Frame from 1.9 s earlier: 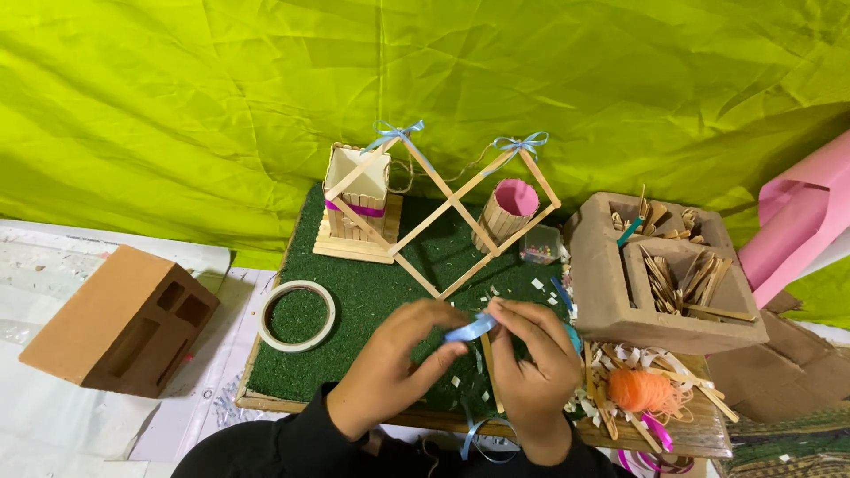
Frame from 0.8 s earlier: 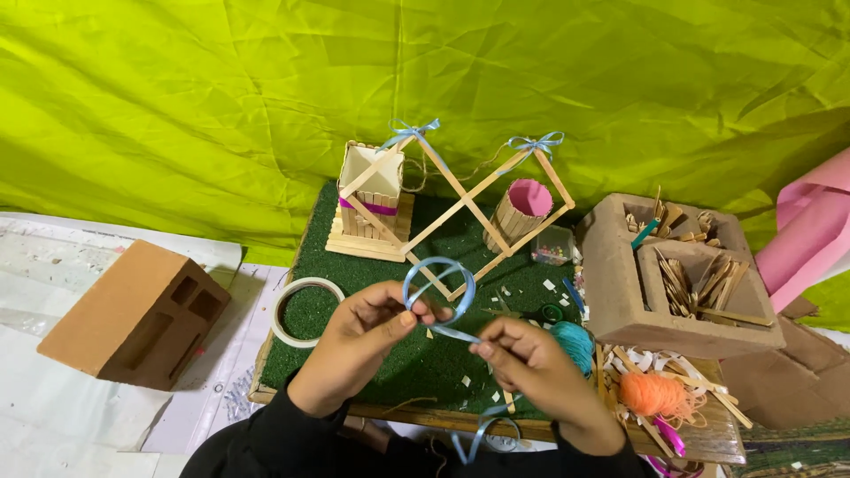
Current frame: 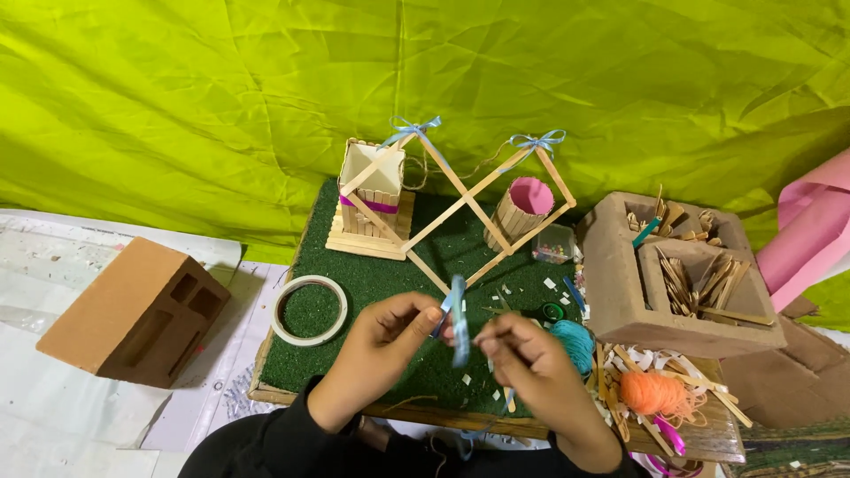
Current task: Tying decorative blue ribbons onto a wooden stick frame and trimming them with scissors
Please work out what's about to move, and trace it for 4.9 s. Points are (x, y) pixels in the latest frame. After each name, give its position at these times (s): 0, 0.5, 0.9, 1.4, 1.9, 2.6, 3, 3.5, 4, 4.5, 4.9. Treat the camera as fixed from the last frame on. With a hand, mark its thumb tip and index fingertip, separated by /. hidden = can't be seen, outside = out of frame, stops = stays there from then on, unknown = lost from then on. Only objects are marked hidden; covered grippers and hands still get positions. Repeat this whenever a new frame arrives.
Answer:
light blue ribbon coil: (458, 320) (481, 321) (460, 309) (449, 286) (456, 300) (480, 311) (467, 302) (445, 289) (450, 323) (469, 325) (454, 329)
left hand: (437, 317)/(449, 325) (462, 333)/(473, 331) (447, 311)/(455, 309) (434, 300)/(445, 293) (448, 320)/(454, 304) (466, 344)/(473, 336) (461, 341)/(471, 298) (436, 314)/(450, 281) (420, 319)/(451, 307) (449, 350)/(475, 330) (426, 351)/(458, 326)
right hand: (485, 350)/(480, 349) (496, 370)/(492, 386) (506, 402)/(500, 419) (574, 328)/(559, 286) (479, 368)/(474, 314) (492, 334)/(493, 325) (472, 340)/(479, 332) (441, 355)/(496, 294) (508, 330)/(502, 340) (531, 334)/(522, 349) (543, 308)/(543, 323)

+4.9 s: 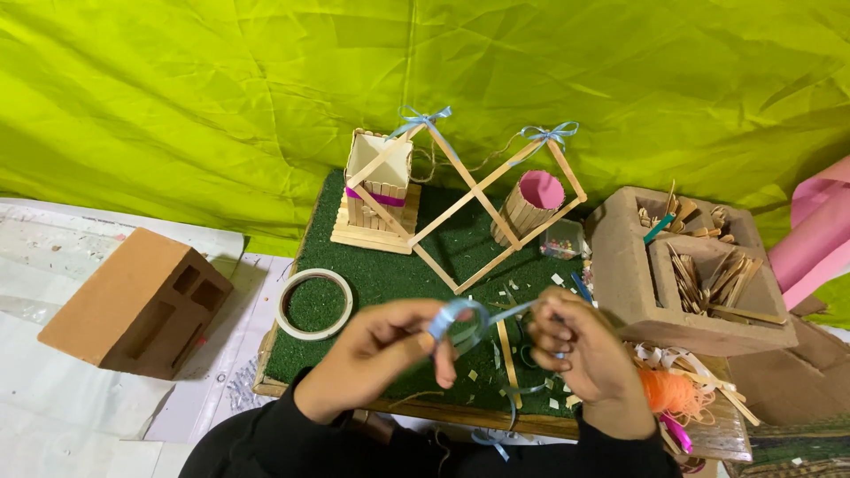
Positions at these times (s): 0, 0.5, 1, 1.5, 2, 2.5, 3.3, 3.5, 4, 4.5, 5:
light blue ribbon coil: (460, 323) (470, 299) (410, 276) (449, 294) (474, 344) (566, 320) (555, 316) (580, 309) (536, 321) (481, 360) (513, 399)
left hand: (432, 345)/(465, 320) (460, 331)/(478, 303) (366, 272)/(405, 246) (463, 334)/(472, 294) (455, 329)/(477, 336) (474, 338)/(483, 291) (404, 273)/(399, 285) (395, 258)/(422, 276) (453, 269)/(469, 236) (482, 266)/(482, 225) (478, 319)/(476, 284)
right hand: (550, 302)/(549, 318) (529, 345)/(534, 333) (462, 371)/(469, 325) (538, 383)/(515, 366) (523, 315)/(499, 286) (575, 303)/(559, 283) (558, 308)/(547, 294) (585, 308)/(579, 282) (550, 321)/(540, 320) (502, 354)/(496, 354) (526, 395)/(529, 389)

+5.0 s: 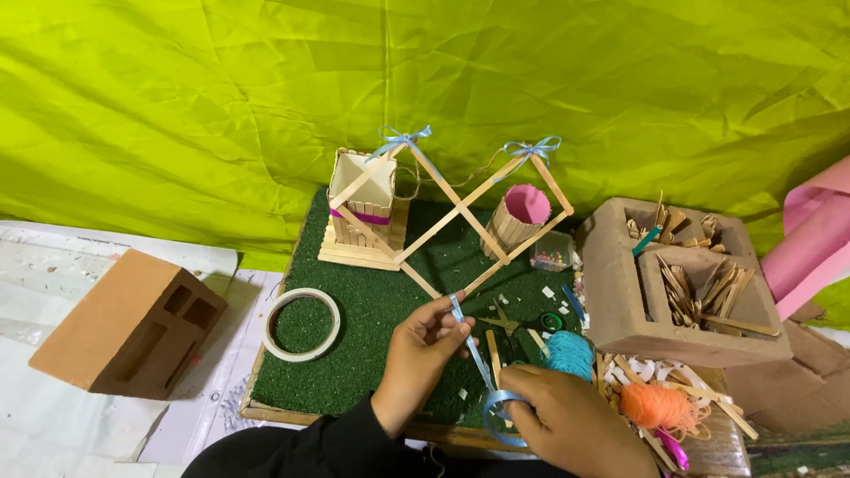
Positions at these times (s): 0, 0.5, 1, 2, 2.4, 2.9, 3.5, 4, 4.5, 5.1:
light blue ribbon coil: (502, 413) (513, 376) (468, 366) (506, 373) (492, 358) (481, 361) (467, 363) (452, 371) stops
turquoise yarn ball: (568, 355) (568, 355) (568, 355) (568, 355) (568, 355) (566, 355) (511, 342) (492, 357) (488, 361) (515, 359)
left hand: (465, 332)/(464, 297) (458, 329)/(457, 296) (382, 280)/(364, 234) (447, 335)/(443, 329) (428, 343)/(429, 337) (426, 340)/(424, 332) (426, 338)/(425, 309) (448, 353)/(452, 348) (400, 306)/(436, 315) (347, 282)/(361, 316)
right hand: (515, 409)/(517, 403) (526, 364)/(518, 361) (477, 358)/(453, 338) (504, 353)/(489, 345) (484, 359)/(481, 299) (559, 365)/(551, 336) (517, 321)/(511, 311) (496, 349)/(498, 323) (467, 355)/(472, 322) (487, 350)/(488, 344)

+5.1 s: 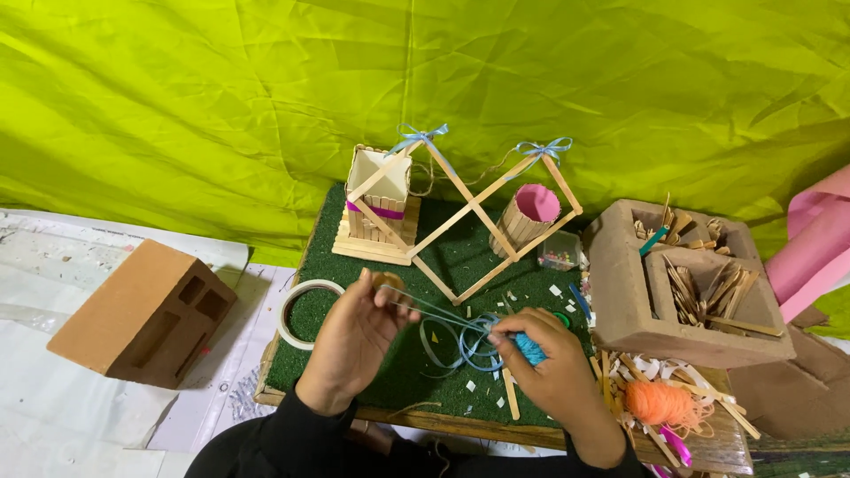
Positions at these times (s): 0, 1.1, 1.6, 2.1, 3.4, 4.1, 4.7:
light blue ribbon coil: (475, 344) (475, 344) (475, 344) (475, 344) (502, 363) (481, 367) (478, 373)
turquoise yarn ball: (526, 348) (575, 365) (576, 359) (670, 354) (600, 386) stops
left hand: (361, 273)/(373, 307) (395, 298)/(396, 292) (378, 290)/(374, 282) (445, 386)/(457, 383) (404, 300)/(413, 275) (384, 289)/(390, 253) (408, 329)/(427, 270)
right hand: (495, 344)/(496, 337) (537, 368)/(535, 353) (541, 363)/(541, 354) (646, 341)/(651, 344) (509, 338)/(502, 322) (545, 363)/(539, 317) (513, 340)/(531, 295)

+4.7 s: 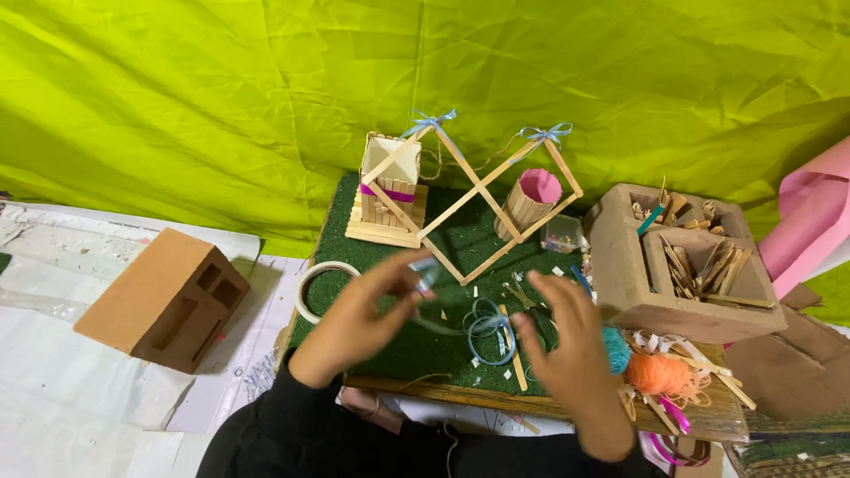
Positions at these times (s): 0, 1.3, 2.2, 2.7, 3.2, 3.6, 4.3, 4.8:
light blue ribbon coil: (487, 332) (487, 303) (484, 321) (486, 336) (488, 327) (479, 316) (477, 299) (502, 330)
left hand: (414, 308)/(432, 251) (457, 307)/(475, 283) (479, 334)/(500, 341) (470, 356)/(452, 377) (467, 328)/(468, 330) (461, 315)/(466, 289) (454, 309)/(466, 292) (486, 366)/(490, 287)
right hand: (515, 319)/(532, 275) (515, 329)/(512, 317) (495, 338)/(499, 293) (481, 353)/(474, 333) (507, 363)/(518, 372) (522, 336)/(516, 337) (580, 310)/(574, 304) (527, 334)/(524, 324)

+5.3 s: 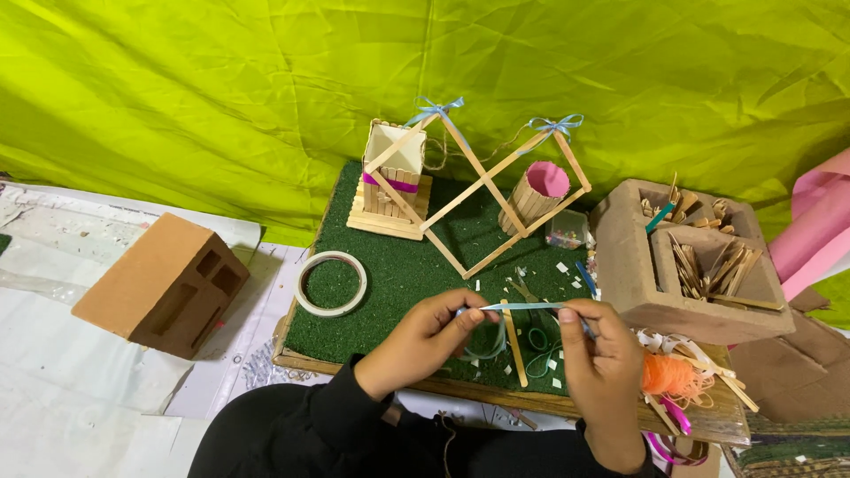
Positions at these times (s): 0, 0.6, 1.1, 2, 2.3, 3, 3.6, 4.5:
light blue ribbon coil: (505, 309) (486, 314) (486, 328) (494, 330) (488, 320) (489, 324) (489, 317) (487, 306)
left hand: (480, 316)/(495, 324) (462, 310)/(461, 308) (475, 339)/(484, 323) (462, 309)/(452, 319) (457, 299)/(473, 299) (475, 318)/(489, 306) (477, 326)/(487, 288) (449, 300)/(473, 317)
right hand: (561, 318)/(558, 312) (615, 309)/(618, 305) (545, 353)/(538, 312) (557, 323)/(537, 339) (524, 333)/(519, 310) (538, 340)/(548, 303) (527, 347)/(557, 312) (539, 331)/(541, 321)

